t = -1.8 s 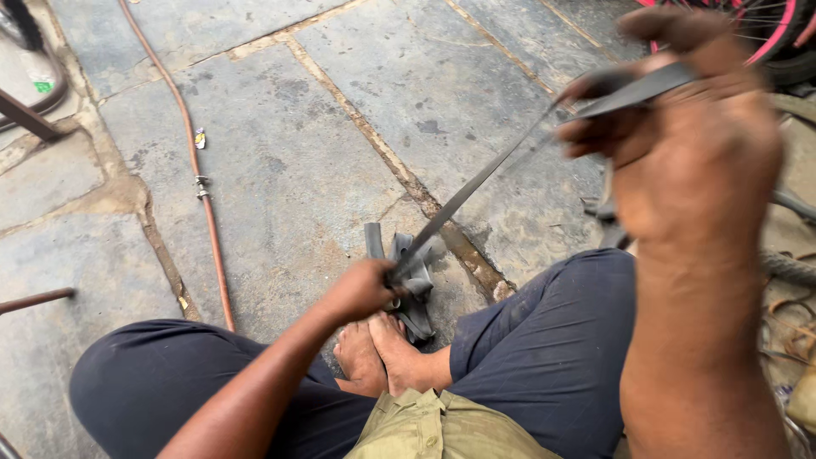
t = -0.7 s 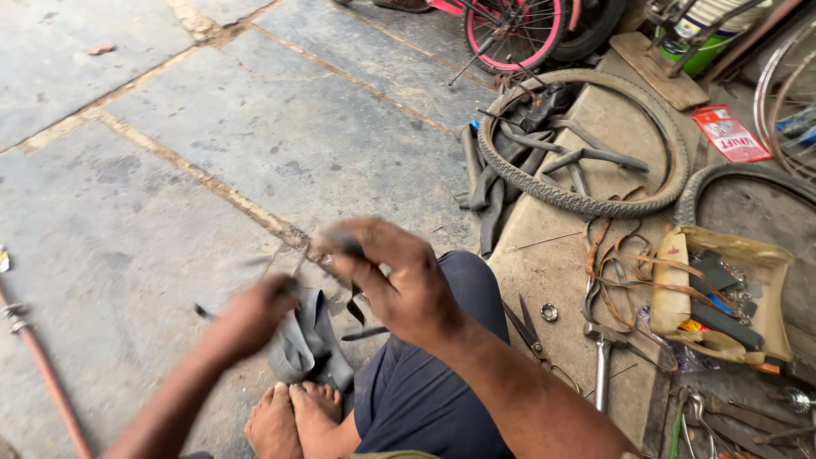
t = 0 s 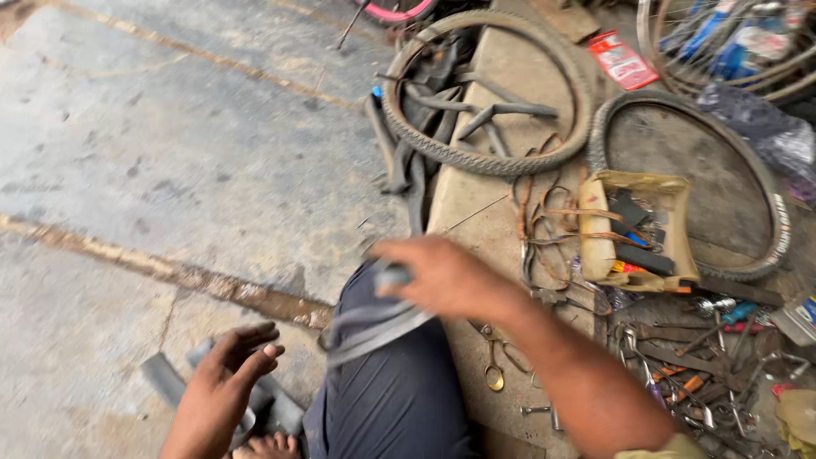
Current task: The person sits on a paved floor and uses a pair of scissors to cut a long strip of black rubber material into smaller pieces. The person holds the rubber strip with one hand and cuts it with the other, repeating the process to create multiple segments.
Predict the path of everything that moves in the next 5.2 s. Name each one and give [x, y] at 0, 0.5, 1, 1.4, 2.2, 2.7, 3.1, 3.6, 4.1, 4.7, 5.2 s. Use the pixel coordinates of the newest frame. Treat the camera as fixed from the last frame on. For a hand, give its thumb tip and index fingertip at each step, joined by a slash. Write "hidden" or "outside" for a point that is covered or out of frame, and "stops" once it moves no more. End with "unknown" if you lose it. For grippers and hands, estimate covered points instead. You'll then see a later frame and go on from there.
narrow black rubber strip: hidden [535, 86] [471, 162] [434, 186] stops
wide black rubber strip: [261, 402] [329, 309] [328, 307] [309, 308] [283, 303] [284, 296] [297, 292] [261, 258] [251, 269] [176, 313] [199, 293]
brass-handled scissors: [490, 337] [490, 337] [490, 337] [490, 337] [490, 337] [490, 337] [490, 337] [490, 337] [490, 337] [490, 337] [547, 315]
left hand: [271, 348]/[271, 329] [321, 289]/[311, 279] [335, 349]/[328, 341] [263, 306]/[256, 312] [160, 288]/[138, 285] [194, 287]/[146, 270] [255, 302]/[247, 296] [285, 298]/[297, 288] [261, 274]/[271, 270] [145, 321]/[143, 313] [170, 319]/[164, 302]
right hand: [384, 288]/[374, 251] [526, 72]/[540, 53] [491, 170]/[505, 141] [367, 311]/[376, 298] [361, 363]/[378, 344] [363, 364]/[381, 346] [346, 346]/[351, 337] [275, 222]/[278, 221] [291, 247]/[283, 279] [342, 282]/[348, 270] [557, 356]/[567, 328]

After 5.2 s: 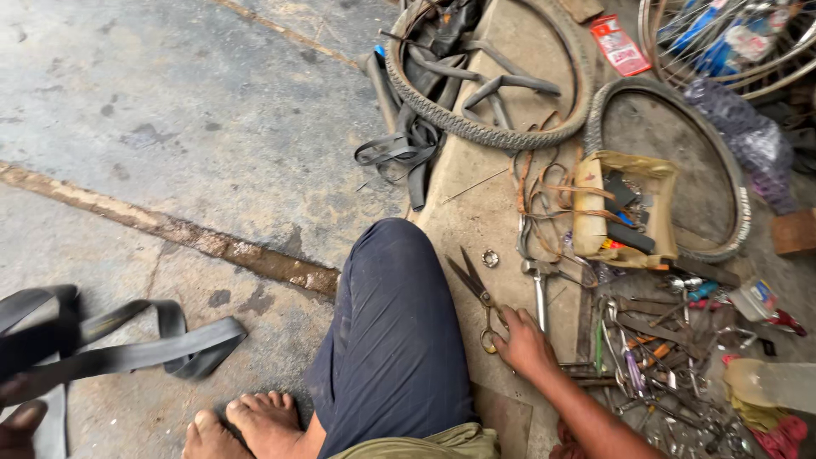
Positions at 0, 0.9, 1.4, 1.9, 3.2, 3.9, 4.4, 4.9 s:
wide black rubber strip: [83, 342] outside [113, 315] [117, 330] [121, 334] [97, 344] [42, 348] [120, 327]
brass-handled scissors: [486, 298] [518, 288] [149, 393] [99, 416] [117, 435] [122, 428] [196, 412] [197, 418]
left hand: [44, 384]/[30, 363] outside [188, 347]/[208, 336] [96, 356]/[113, 346] [133, 346]/[142, 324] [114, 356]/[146, 331] [31, 359]/[29, 346] [146, 345]/[133, 317]
right hand: [495, 331]/[502, 304] [508, 322]/[525, 306] [246, 427]/[246, 379] [423, 185]/[432, 146] [211, 445]/[182, 397] [225, 420]/[212, 363] [238, 444]/[245, 396] [232, 452]/[246, 402]

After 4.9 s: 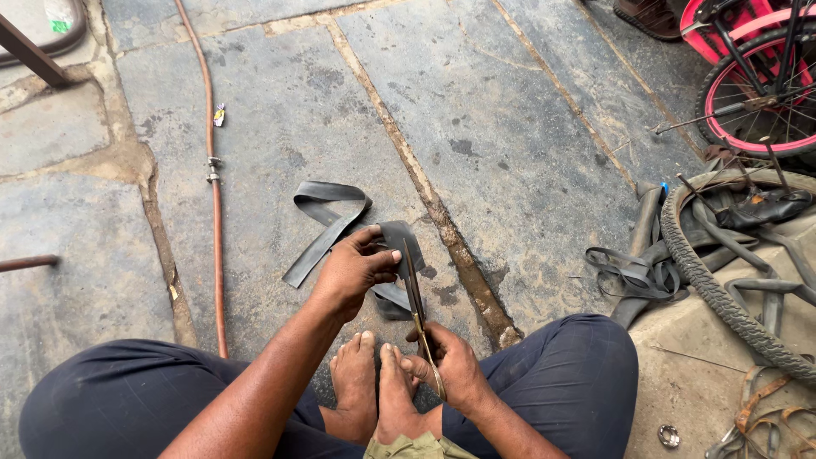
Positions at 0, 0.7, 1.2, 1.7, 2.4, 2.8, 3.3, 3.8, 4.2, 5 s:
left hand: [396, 256]/[394, 234] [398, 257]/[399, 236] [397, 260]/[397, 231] [396, 259]/[393, 229] [394, 258]/[398, 232] [399, 271]/[401, 240] [401, 275]/[405, 246] [394, 262]/[400, 243] [400, 274]/[404, 243] [395, 267]/[401, 245]

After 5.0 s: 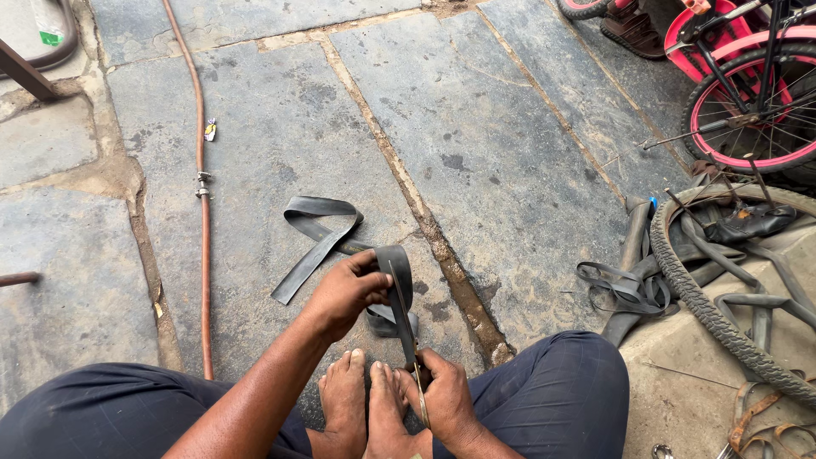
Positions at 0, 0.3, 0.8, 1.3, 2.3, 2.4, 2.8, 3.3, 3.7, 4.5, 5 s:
left hand: [390, 281]/[396, 258] [399, 297]/[403, 263] [393, 287]/[397, 261] [391, 279]/[396, 260] [400, 294]/[405, 261] [397, 287]/[403, 260] [400, 289]/[405, 263] [388, 276]/[393, 259] [393, 283]/[397, 253] [393, 280]/[397, 254] [400, 293]/[401, 256]

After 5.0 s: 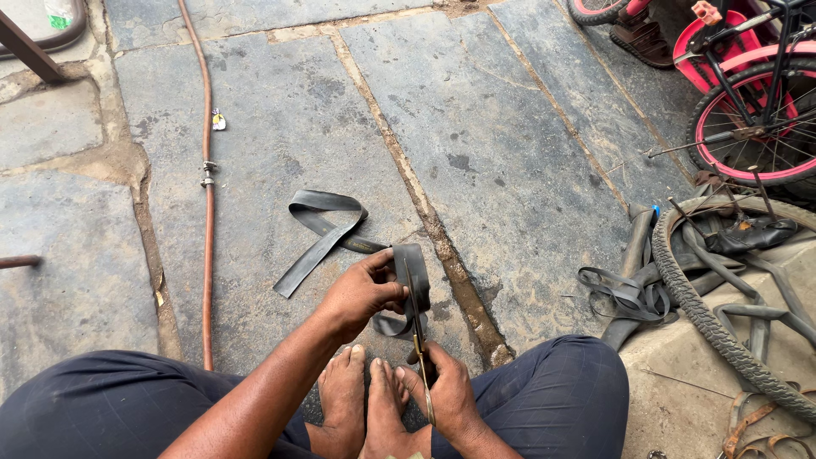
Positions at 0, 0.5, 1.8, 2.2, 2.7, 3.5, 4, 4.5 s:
left hand: [403, 290]/[405, 253] [397, 278]/[403, 247] [396, 281]/[399, 245] [394, 280]/[394, 244] [401, 287]/[406, 249] [392, 274]/[398, 248] [398, 285]/[404, 253] [400, 289]/[399, 249]

